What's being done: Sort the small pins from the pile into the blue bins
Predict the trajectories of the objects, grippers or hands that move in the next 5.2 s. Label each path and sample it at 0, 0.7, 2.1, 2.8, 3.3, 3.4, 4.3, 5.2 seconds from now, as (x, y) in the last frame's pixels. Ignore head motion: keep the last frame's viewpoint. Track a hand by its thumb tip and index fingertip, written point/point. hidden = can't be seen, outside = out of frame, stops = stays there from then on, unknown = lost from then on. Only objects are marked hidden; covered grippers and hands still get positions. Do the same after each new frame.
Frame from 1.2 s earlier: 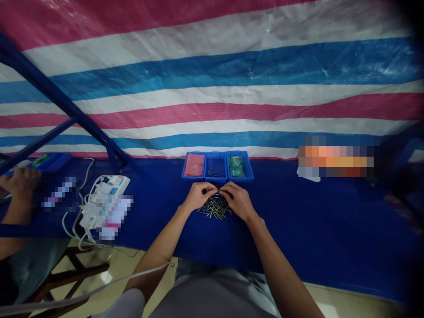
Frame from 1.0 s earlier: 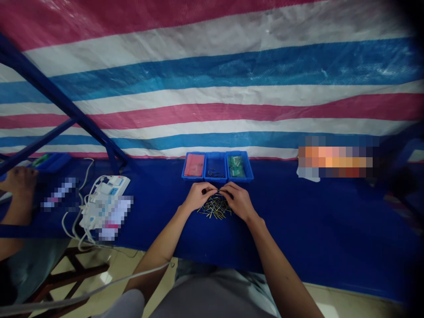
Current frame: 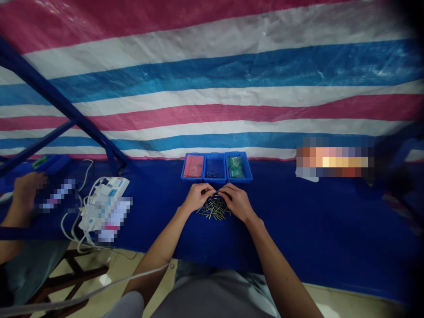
small dark metal pin: (217, 192) (216, 191) (212, 184) hidden hidden hidden hidden hidden
small dark metal pin: hidden hidden hidden (241, 217) (241, 217) (241, 216) (216, 189) (215, 190)
left hand: (216, 191)/(214, 194) (215, 190)/(212, 196) (211, 185)/(211, 187) (208, 182)/(208, 177) (209, 183)/(212, 182) (209, 183)/(212, 182) (213, 187)/(214, 190) (215, 191)/(216, 193)
right hand: (221, 192)/(217, 193) (221, 192)/(216, 193) (225, 189)/(221, 188) (228, 189)/(226, 189) (240, 219)/(244, 217) (243, 219)/(245, 219) (220, 189)/(219, 190) (219, 191)/(216, 193)

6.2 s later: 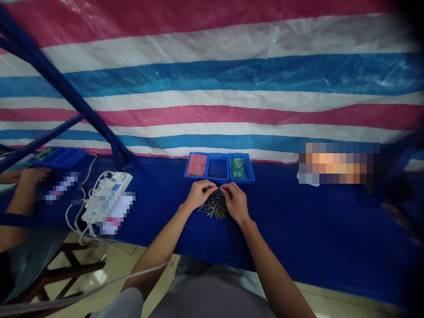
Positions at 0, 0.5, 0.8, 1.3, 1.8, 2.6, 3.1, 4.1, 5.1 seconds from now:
left hand: (217, 188)/(216, 190) (217, 188)/(216, 189) (216, 187)/(215, 188) (217, 188)/(216, 189) (217, 189)/(216, 189) (218, 189)/(216, 190) (217, 188)/(216, 190) (216, 187)/(212, 195) (215, 186)/(209, 196)

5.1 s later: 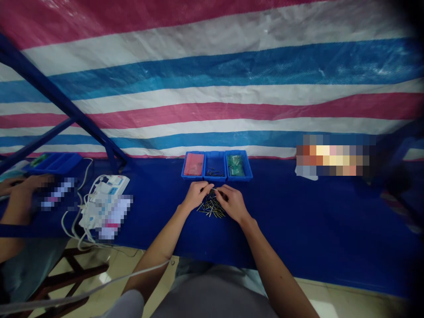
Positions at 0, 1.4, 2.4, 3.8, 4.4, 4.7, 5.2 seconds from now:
small dark metal pin: (214, 188) (215, 188) (216, 186) (208, 176) hidden hidden hidden
left hand: (213, 185)/(207, 195) (214, 187)/(214, 189) (214, 186)/(214, 187) (206, 179)/(207, 175) (209, 181)/(211, 179) (210, 182)/(212, 179) (217, 190)/(218, 187)
right hand: (216, 191)/(214, 193) (219, 190)/(215, 191) (222, 188)/(218, 188) (223, 189)/(221, 191) (223, 190)/(218, 188) (225, 189)/(221, 191) (222, 188)/(218, 189)

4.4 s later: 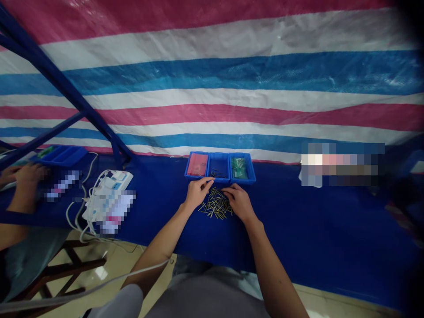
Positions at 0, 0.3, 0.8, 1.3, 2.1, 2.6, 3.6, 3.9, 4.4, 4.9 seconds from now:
left hand: (213, 182)/(214, 180) (213, 183)/(215, 180) (219, 192)/(220, 189) (219, 191)/(218, 191) (220, 193)/(220, 191) (219, 190)/(220, 188) (218, 189)/(217, 190) stops

